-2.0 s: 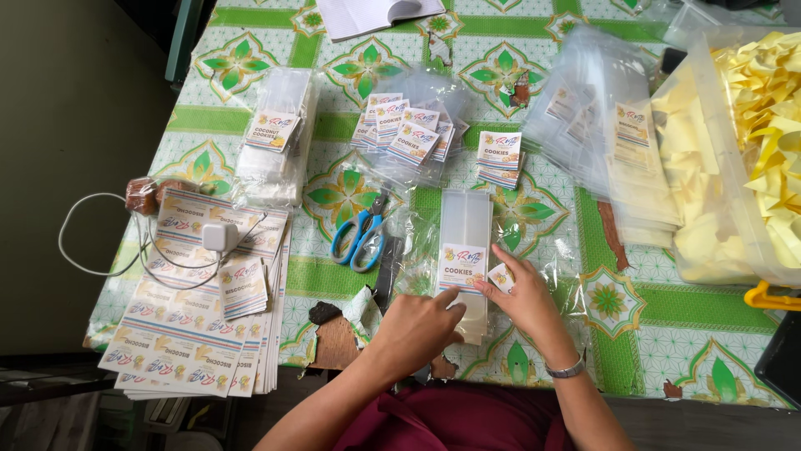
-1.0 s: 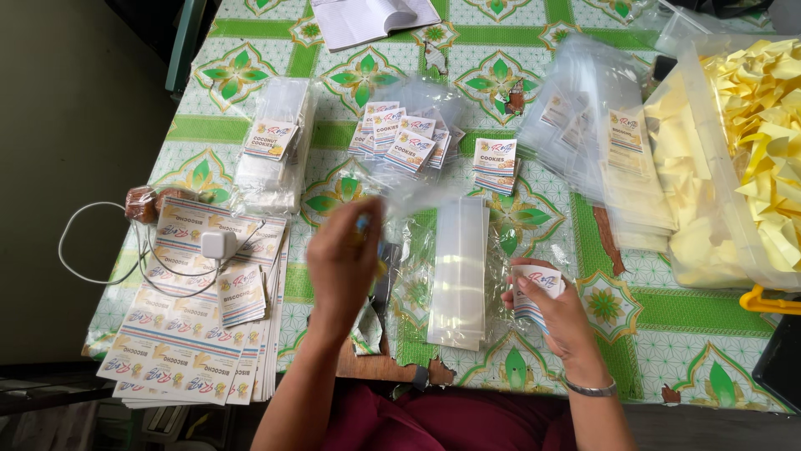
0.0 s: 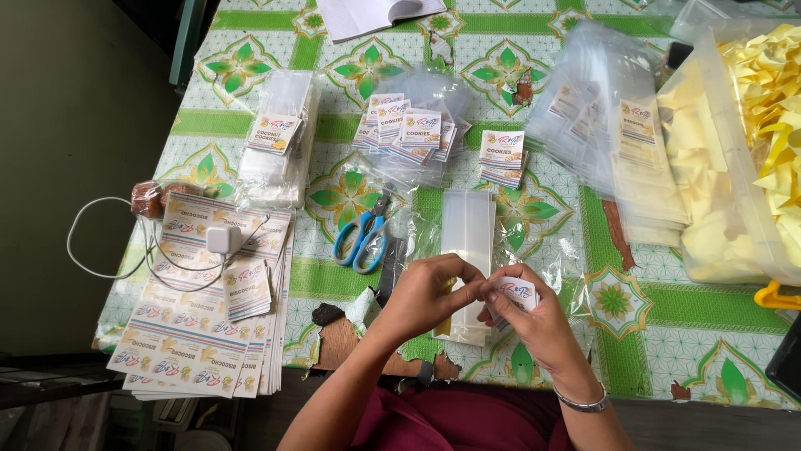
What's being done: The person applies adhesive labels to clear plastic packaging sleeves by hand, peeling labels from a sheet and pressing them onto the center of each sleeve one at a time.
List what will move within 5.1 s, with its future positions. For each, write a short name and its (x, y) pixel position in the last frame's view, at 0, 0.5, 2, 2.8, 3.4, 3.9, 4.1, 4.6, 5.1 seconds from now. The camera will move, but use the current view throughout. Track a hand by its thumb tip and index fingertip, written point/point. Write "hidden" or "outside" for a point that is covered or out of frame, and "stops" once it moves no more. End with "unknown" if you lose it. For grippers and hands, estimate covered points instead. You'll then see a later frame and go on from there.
single cookies label sticker: (514, 294) (523, 287) (521, 301) (525, 296) (528, 292) (522, 295) (525, 295) (524, 299) (488, 263)
small stack of cookies labels: (513, 298) (521, 290) (521, 303) (524, 298) (528, 295) (522, 298) (526, 297) (526, 300) (563, 289)
crumpled yellow backing paper: (443, 324) (448, 311) (446, 307) (452, 288) (453, 306) (458, 288) (455, 290) (450, 310) (426, 290)
left hand: (485, 291)/(476, 284) (481, 278)/(478, 272) (482, 301)/(479, 300) (492, 294)/(483, 288) (486, 293)/(484, 283) (478, 298)/(477, 287) (479, 305)/(477, 293) (479, 308)/(475, 296) (454, 275)/(451, 267)
right hand: (492, 294)/(492, 282) (496, 283)/(506, 268) (494, 311)/(495, 290) (500, 292)/(497, 278) (498, 290)/(501, 274) (492, 297)/(497, 281) (495, 298)/(498, 283) (497, 306)/(498, 290) (531, 289)/(546, 260)

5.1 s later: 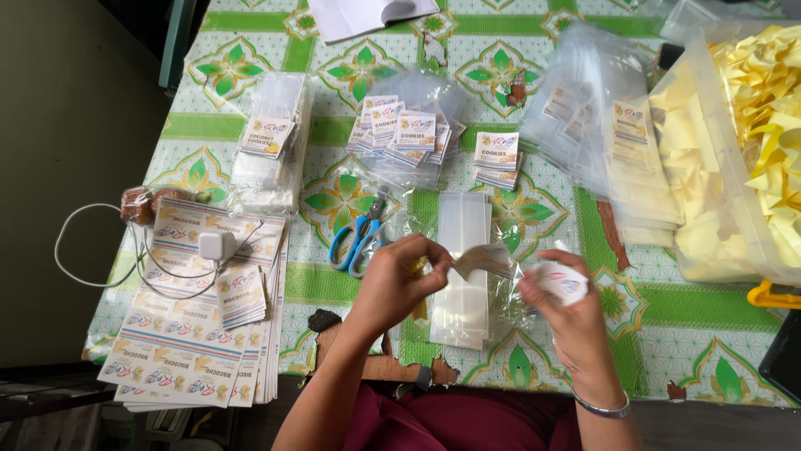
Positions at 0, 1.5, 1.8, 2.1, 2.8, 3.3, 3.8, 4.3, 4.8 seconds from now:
clear plastic sleeve: (461, 271) (461, 271) (461, 271) (461, 271) (461, 271) (461, 271) (461, 271) (470, 259) (430, 116)
single cookies label sticker: (482, 261) (491, 283) (478, 275) (466, 272) (463, 270) (467, 269) (467, 269) (463, 268) (430, 119)
small stack of cookies labels: (557, 284) (543, 297) (536, 283) (519, 282) (511, 278) (505, 276) (517, 268) (521, 274) (525, 275)
left hand: (448, 273)/(445, 264) (489, 312)/(471, 296) (460, 282)/(449, 277) (449, 274)/(440, 272) (445, 259)/(423, 236) (466, 339)/(460, 299) (454, 344)/(459, 307) (453, 318)/(449, 317) (436, 272)/(437, 265)
right hand: (525, 285)/(539, 255) (520, 285)/(537, 263) (504, 281)/(524, 261) (489, 284)/(509, 270) (479, 288)/(473, 262) (480, 279)/(489, 239) (492, 272)/(494, 249) (500, 272)/(498, 260) (516, 268)/(515, 257)

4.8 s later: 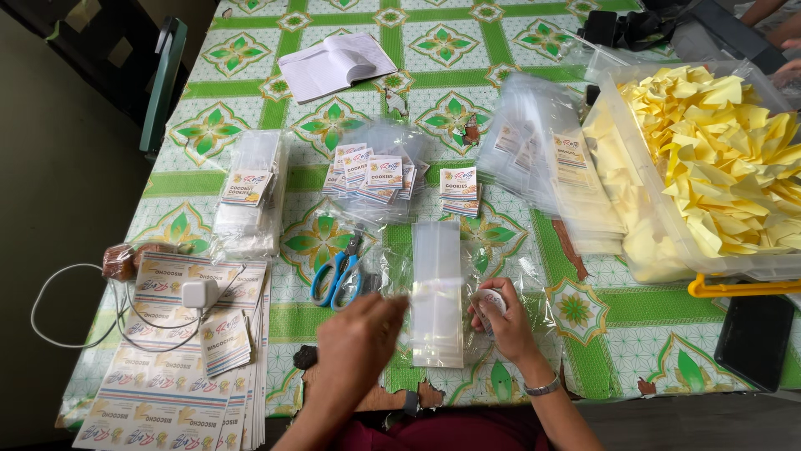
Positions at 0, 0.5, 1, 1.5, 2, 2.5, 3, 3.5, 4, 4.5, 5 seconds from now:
small stack of cookies labels: (489, 304) (494, 231) (502, 215) stops
crumpled yellow backing paper: hidden hidden (441, 313) (507, 318) (672, 248) outside outside hidden hidden hidden hidden
left hand: (403, 309)/(404, 302) (370, 219)/(354, 186) (407, 290)/(429, 272) (569, 392)/(569, 324) (491, 363)/(478, 299) (452, 337)/(449, 289) (452, 339)/(450, 296) (446, 343)/(443, 307) (426, 332)/(428, 310) (423, 330)/(426, 310) (428, 339)/(433, 318)
right hand: (481, 298)/(479, 289) (486, 226)/(494, 212) (439, 325)/(426, 296) (549, 372)/(507, 321) outside (752, 182)/(776, 170) outside outside outside outside unknown

